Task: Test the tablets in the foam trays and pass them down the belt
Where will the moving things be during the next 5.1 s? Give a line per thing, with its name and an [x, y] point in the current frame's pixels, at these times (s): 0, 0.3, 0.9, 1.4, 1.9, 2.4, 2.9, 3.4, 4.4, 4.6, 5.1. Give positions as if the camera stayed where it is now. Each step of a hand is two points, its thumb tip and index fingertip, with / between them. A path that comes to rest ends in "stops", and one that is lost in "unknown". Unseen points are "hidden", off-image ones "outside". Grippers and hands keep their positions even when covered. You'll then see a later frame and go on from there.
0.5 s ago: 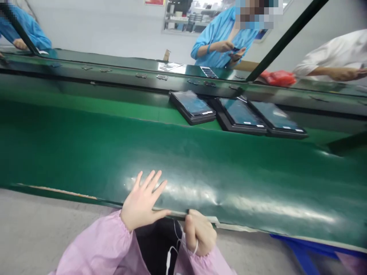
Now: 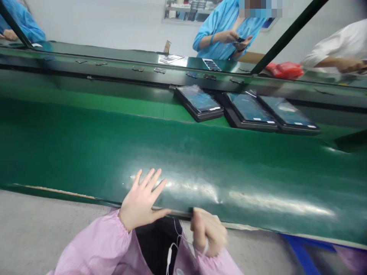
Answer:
tablet in black foam tray: hidden outside outside [361, 162] [224, 160] [154, 155] [146, 153] [164, 176] [80, 204] [103, 211] [141, 218]
white earphone cable with yellow plug: [186, 246] [193, 234] [264, 268] [257, 227] [255, 225] [232, 238] [235, 235] [217, 199] [241, 233] [240, 251] [221, 246]
left hand: [170, 210]/[166, 180] [165, 205]/[167, 176] [160, 183]/[166, 171] [252, 136]/[245, 133] [174, 154]/[169, 147] [127, 154]/[125, 147] [122, 148]/[123, 145] [122, 174]/[126, 167] [127, 253]/[149, 248] [129, 261]/[150, 251] [111, 189]/[127, 183]
right hand: [194, 216]/[194, 236] [217, 205]/[208, 222] outside [339, 186]/[308, 190] [250, 176]/[230, 180] [234, 185]/[224, 179] [236, 172]/[219, 175] [199, 142]/[195, 140] [220, 171]/[228, 180] [238, 181]/[247, 187] [220, 190]/[219, 185]

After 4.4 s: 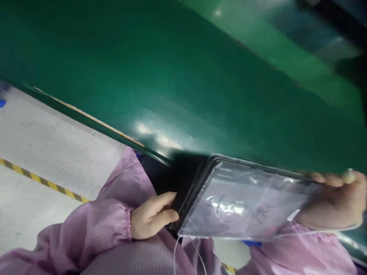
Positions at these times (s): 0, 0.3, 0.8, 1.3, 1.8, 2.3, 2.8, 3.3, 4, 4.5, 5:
tablet in black foam tray: [244, 200] [255, 212] [225, 181] [222, 143] [234, 149] [231, 150] [234, 151] [235, 152] [240, 151] [245, 150] [249, 151]
white earphone cable with yellow plug: [304, 232] [282, 239] [259, 226] [283, 221] [301, 191] [297, 182] [288, 180] [285, 180] [292, 182] [269, 185] [253, 211]
left hand: [180, 215]/[191, 209] [190, 228]/[200, 217] [178, 144]/[187, 140] [268, 26]/[250, 62] [202, 187]/[210, 136] [194, 184]/[220, 137] [197, 184]/[223, 138] [201, 185]/[217, 138] [205, 189]/[220, 139] [216, 191]/[222, 140] [223, 193]/[222, 144]
right hand: [347, 172]/[332, 182] outside/[361, 201] [315, 190]/[301, 181] [350, 196]/[325, 181] outside/[319, 97] [344, 75]/[292, 98] [322, 78]/[291, 97] [293, 84]/[284, 97] [332, 100]/[322, 98] [291, 90]/[282, 88] [297, 80]/[271, 101]

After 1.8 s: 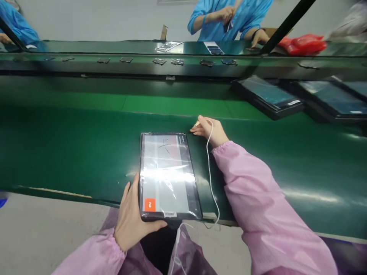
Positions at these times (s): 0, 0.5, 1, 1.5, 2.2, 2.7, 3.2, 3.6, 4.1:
white earphone cable with yellow plug: [212, 192] [209, 185] [207, 186] [208, 187] [205, 188] [212, 195] [210, 228] [210, 195] [213, 198]
left hand: [159, 220]/[137, 175] [157, 219]/[139, 174] [159, 219]/[140, 174] [160, 217]/[139, 175] [165, 221]/[140, 175] [169, 219]/[141, 176] [171, 219]/[143, 178] [168, 220]/[143, 177] [155, 197]/[159, 175]
right hand: [199, 113]/[197, 125] [186, 119]/[187, 130] [184, 120]/[187, 129] [180, 124]/[183, 131] [195, 128]/[193, 128] [181, 127]/[182, 125] [180, 122]/[181, 134] [189, 124]/[186, 125] [189, 274]/[174, 249]

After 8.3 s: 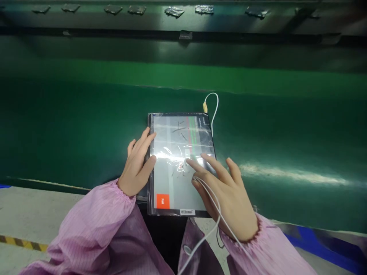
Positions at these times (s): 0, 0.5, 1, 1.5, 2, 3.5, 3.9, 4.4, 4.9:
white earphone cable with yellow plug: [218, 210] [229, 205] [227, 215] [229, 205] [234, 201] [233, 189] [231, 193] stops
right hand: [196, 176]/[193, 181] [208, 193]/[203, 196] [211, 199]/[205, 202] [210, 197]/[201, 199] [284, 246]/[241, 239] [194, 107]/[200, 113] [194, 105]/[200, 111] [197, 103]/[197, 110] [198, 102]/[195, 109]

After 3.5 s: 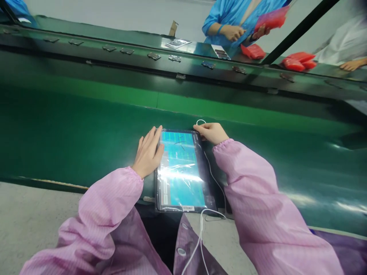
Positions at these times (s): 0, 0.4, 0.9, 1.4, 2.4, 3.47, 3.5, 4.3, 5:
white earphone cable with yellow plug: [224, 195] [223, 198] [223, 197] [223, 197] [215, 214] [214, 182] [214, 182] [225, 197] [222, 193]
left hand: [162, 143]/[162, 127] [159, 143]/[160, 127] [160, 141]/[163, 129] [173, 155]/[175, 160] [171, 141]/[173, 137] [174, 137]/[175, 143] [175, 138]/[176, 146] [182, 138]/[181, 145] [178, 186]/[167, 155]

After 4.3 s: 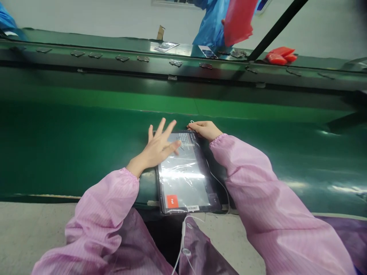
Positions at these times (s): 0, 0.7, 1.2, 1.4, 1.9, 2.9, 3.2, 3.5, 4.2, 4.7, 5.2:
white earphone cable with yellow plug: [227, 192] [224, 189] [222, 203] [223, 205] [225, 209] [221, 176] [215, 171] [213, 159] stops
left hand: [179, 139]/[179, 146] [180, 187]/[166, 156] [178, 209]/[161, 174] [179, 209]/[163, 174] [191, 210]/[167, 174] [222, 220]/[215, 189] [183, 189]/[184, 172] [170, 180]/[168, 164] [175, 180]/[171, 162] [183, 180]/[181, 162] [189, 175]/[188, 157]
right hand: [187, 124]/[186, 128] [182, 125]/[188, 129] [186, 121]/[184, 125] [186, 121]/[184, 125] [190, 124]/[194, 129] [326, 153]/[313, 164] [280, 164]/[278, 166] [266, 163]/[264, 165] [272, 165]/[266, 164] stops

